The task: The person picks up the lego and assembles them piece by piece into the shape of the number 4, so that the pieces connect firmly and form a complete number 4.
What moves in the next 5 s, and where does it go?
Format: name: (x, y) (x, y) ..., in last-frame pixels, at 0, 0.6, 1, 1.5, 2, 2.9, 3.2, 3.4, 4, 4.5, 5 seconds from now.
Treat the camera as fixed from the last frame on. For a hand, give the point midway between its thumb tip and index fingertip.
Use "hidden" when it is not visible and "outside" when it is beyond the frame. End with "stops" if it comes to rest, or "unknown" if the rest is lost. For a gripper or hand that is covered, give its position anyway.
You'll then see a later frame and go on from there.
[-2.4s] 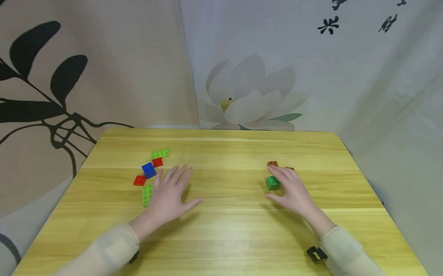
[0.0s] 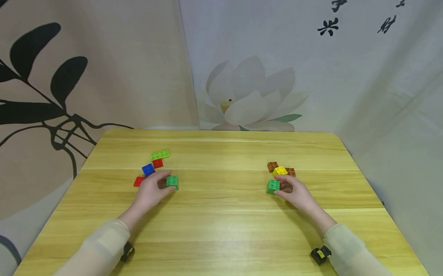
green square lego brick: (172, 182) (173, 183) (175, 183) (186, 183) (200, 182) (215, 175) (218, 170) (221, 168) stops
green square lego brick: (273, 186) (274, 187) (262, 184) (239, 179) (229, 178) stops
left hand: (169, 179) (169, 181) (171, 182) (183, 181) (196, 180) (212, 172) (215, 169) (218, 167) (223, 165) stops
right hand: (271, 184) (272, 187) (261, 182) (238, 177) (227, 176) stops

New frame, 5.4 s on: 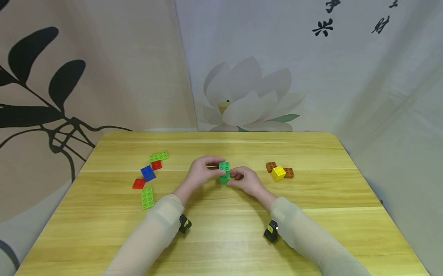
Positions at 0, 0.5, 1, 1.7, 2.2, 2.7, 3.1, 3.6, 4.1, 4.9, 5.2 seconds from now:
left hand: (221, 166) (221, 167) (221, 167) (222, 168) (223, 168) (223, 168) (222, 168) (219, 166) (205, 169) (163, 179) (152, 187)

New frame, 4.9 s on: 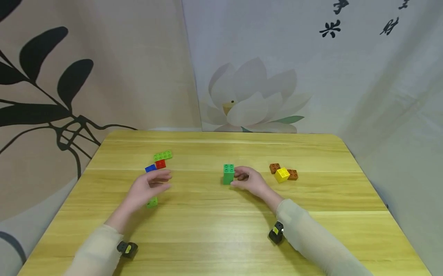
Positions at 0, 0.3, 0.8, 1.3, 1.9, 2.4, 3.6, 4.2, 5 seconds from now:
lime green long lego plate: (152, 202) (152, 202) (151, 197) (152, 197) (156, 196) (159, 197) (183, 185) (206, 176) (223, 165)
left hand: (167, 178) (156, 186) (153, 196) (152, 198) (156, 198) (158, 197) (181, 186) (204, 177) (220, 167)

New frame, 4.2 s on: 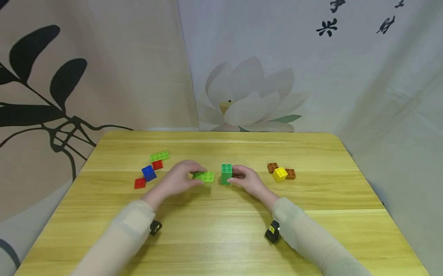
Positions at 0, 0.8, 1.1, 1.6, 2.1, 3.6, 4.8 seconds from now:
lime green long lego plate: (204, 177) (220, 166) stops
left hand: (201, 177) (218, 167) (220, 166) (220, 166) (220, 166) (218, 164) (165, 144)

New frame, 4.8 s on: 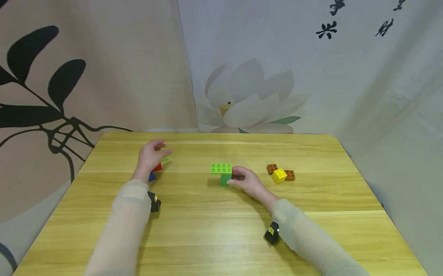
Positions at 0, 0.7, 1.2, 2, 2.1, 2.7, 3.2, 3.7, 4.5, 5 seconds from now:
lime green long lego plate: (164, 159) (164, 159) (161, 157) (166, 155) (170, 154) (202, 160) (206, 164) stops
left hand: (164, 145) (160, 151) (162, 158) (166, 155) (170, 153) (203, 160) (207, 164) stops

